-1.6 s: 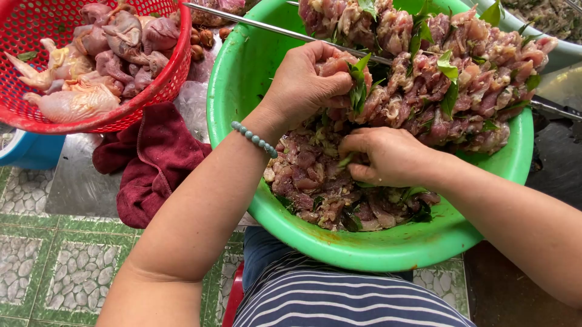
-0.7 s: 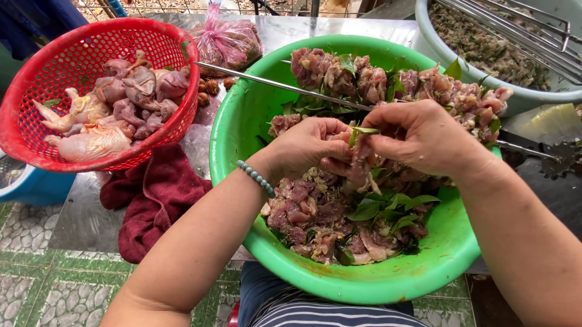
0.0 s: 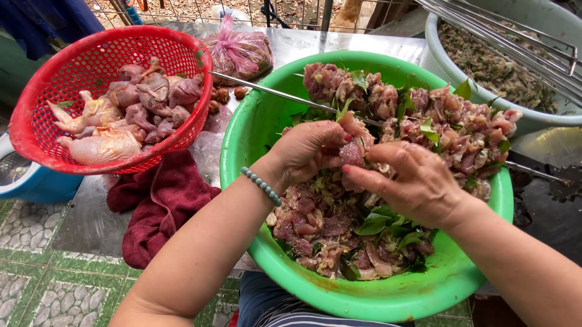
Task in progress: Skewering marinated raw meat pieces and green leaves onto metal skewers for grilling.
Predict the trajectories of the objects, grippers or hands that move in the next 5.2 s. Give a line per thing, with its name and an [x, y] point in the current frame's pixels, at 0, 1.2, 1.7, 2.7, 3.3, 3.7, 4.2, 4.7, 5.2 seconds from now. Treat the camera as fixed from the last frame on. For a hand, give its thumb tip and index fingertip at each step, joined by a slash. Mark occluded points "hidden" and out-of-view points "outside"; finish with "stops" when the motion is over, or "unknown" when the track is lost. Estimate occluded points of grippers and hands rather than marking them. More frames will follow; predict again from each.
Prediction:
marinated meat piece with green leaf: [350, 145] [232, 69] [185, 73] [215, 79] [347, 119] [384, 133] [374, 130] stops
marinated meat strip with green leaves: hidden hidden hidden hidden hidden hidden [324, 194] [311, 203] [348, 187]
left hand: [344, 133]/[356, 132] [252, 84]/[246, 67] [199, 82]/[187, 69] [228, 85]/[219, 75] [354, 115]/[347, 116] [391, 130]/[371, 111] [328, 190]/[329, 189] [306, 214]/[301, 207] [340, 165]/[341, 174]
right hand: [378, 178]/[348, 174] [491, 139]/[489, 138] [470, 151]/[474, 150] [467, 143]/[474, 141] [463, 145]/[480, 135] [473, 138]/[487, 133] [377, 235]/[368, 216] [375, 211]/[370, 199] [399, 234]/[382, 225]

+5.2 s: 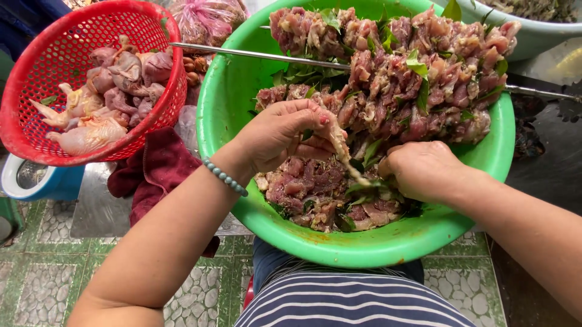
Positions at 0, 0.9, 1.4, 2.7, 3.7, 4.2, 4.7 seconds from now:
marinated meat strip with green leaves: [336, 138] [326, 121] [321, 124] [320, 124] [324, 130] [320, 119] [329, 128]
left hand: [325, 115]/[327, 125] [323, 117]/[333, 111] [322, 126]/[322, 122] [317, 128]/[326, 117] [324, 126]/[327, 131] [319, 121]/[323, 115] [335, 138]/[334, 140]
right hand: [402, 182]/[383, 174] [345, 122]/[343, 115] [338, 146]/[323, 140] [358, 156]/[347, 157] [327, 131]/[339, 110] [368, 129]/[338, 109] [351, 98]/[345, 85]

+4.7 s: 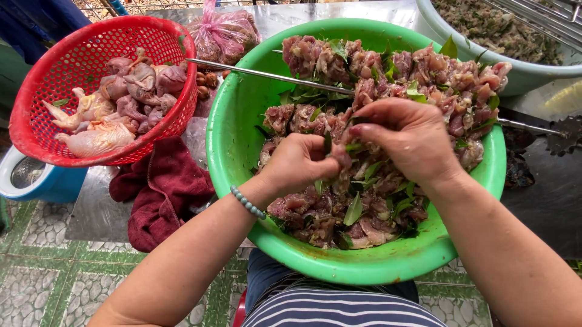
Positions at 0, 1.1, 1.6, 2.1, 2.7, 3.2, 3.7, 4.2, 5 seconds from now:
marinated meat strip with green leaves: [339, 153] [328, 140] [335, 144] [215, 94] [181, 66] [193, 68] [198, 59] [344, 92] [357, 100]
left hand: [344, 162]/[342, 164] [329, 141]/[332, 133] [341, 159]/[347, 141] [224, 92]/[224, 85] [191, 71]/[190, 63] [202, 76]/[201, 68] [218, 61]/[221, 57] [351, 92]/[344, 100] [299, 153]/[278, 146]
right hand: [362, 127]/[357, 115] [351, 154]/[345, 142] [352, 153]/[354, 127] [495, 111]/[515, 99] [471, 135]/[472, 126] [468, 135]/[467, 137] [486, 133]/[508, 124] [454, 132]/[483, 107] [306, 197]/[299, 192]

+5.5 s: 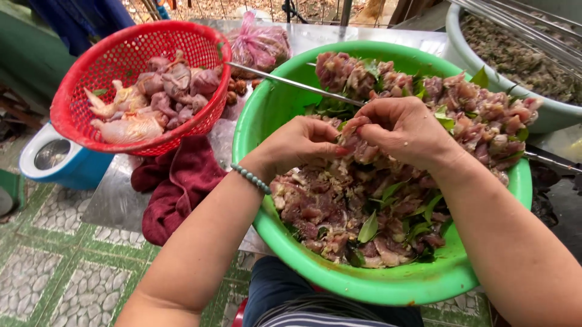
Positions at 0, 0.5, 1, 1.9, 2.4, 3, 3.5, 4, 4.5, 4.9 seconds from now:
folded marinated meat pieces with leaf: [353, 134] [352, 118] [343, 122] [333, 123] [325, 103] [317, 114] [339, 145] [357, 138] [341, 115] [336, 118]
left hand: [343, 155]/[344, 153] [339, 131]/[343, 120] [340, 126]/[344, 123] [332, 124]/[340, 126] [322, 101]/[332, 96] [323, 111]/[321, 107] [336, 136]/[344, 130] [344, 130]/[355, 135] [333, 111]/[345, 113] [329, 112]/[332, 113]
right hand: [363, 130]/[351, 130] [366, 103]/[361, 99] [361, 102]/[349, 107] [348, 115]/[346, 106] [364, 115]/[343, 108] [329, 209]/[305, 195] [364, 154]/[347, 148] [361, 118]/[362, 108] [366, 122]/[359, 82] [365, 135]/[357, 82]

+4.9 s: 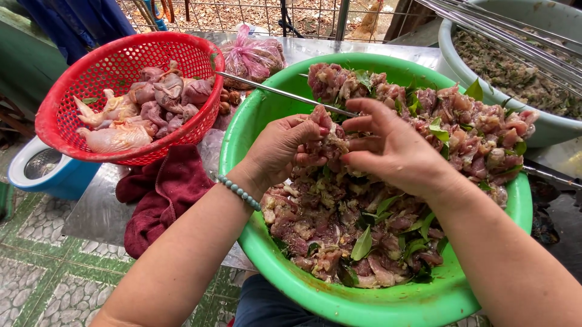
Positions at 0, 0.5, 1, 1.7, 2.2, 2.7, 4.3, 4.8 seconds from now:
folded marinated meat pieces with leaf: [327, 134] [328, 137] [329, 130] [325, 139] [331, 139] [342, 148] [208, 81] [216, 80]
left hand: [320, 128]/[324, 129] [331, 143]/[335, 135] [326, 136]/[333, 123] [328, 140]/[334, 132] [331, 144]/[337, 134] [342, 155]/[345, 147] [215, 90]/[213, 73] [227, 89]/[222, 72]
right hand: [356, 152]/[348, 100] [339, 154]/[334, 142] [356, 141]/[342, 132] [370, 256]/[360, 255] [418, 248]/[398, 238] [354, 164]/[356, 157] unknown

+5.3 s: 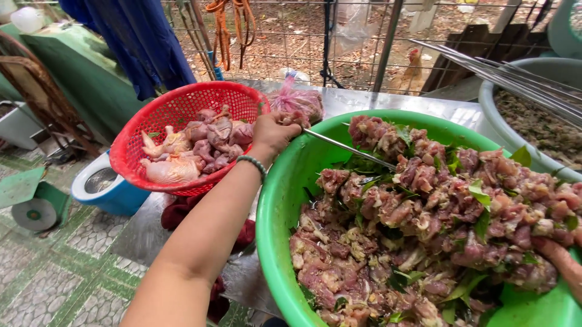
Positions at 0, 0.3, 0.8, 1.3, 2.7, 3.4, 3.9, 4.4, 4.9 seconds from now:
folded marinated meat pieces with leaf: [291, 118] [317, 118] [394, 160] [373, 162] hidden hidden hidden hidden hidden
fatty meat piece with green leaves: hidden hidden hidden hidden [358, 202] [397, 180] [395, 168] [390, 166] [384, 164]
left hand: [298, 127]/[295, 120] [326, 129]/[316, 131] [402, 167]/[395, 166] [371, 156]/[366, 148] [357, 143]/[359, 161] [384, 172]/[388, 172] [386, 179]/[388, 168] [389, 176]/[390, 178] [382, 172]/[389, 167]

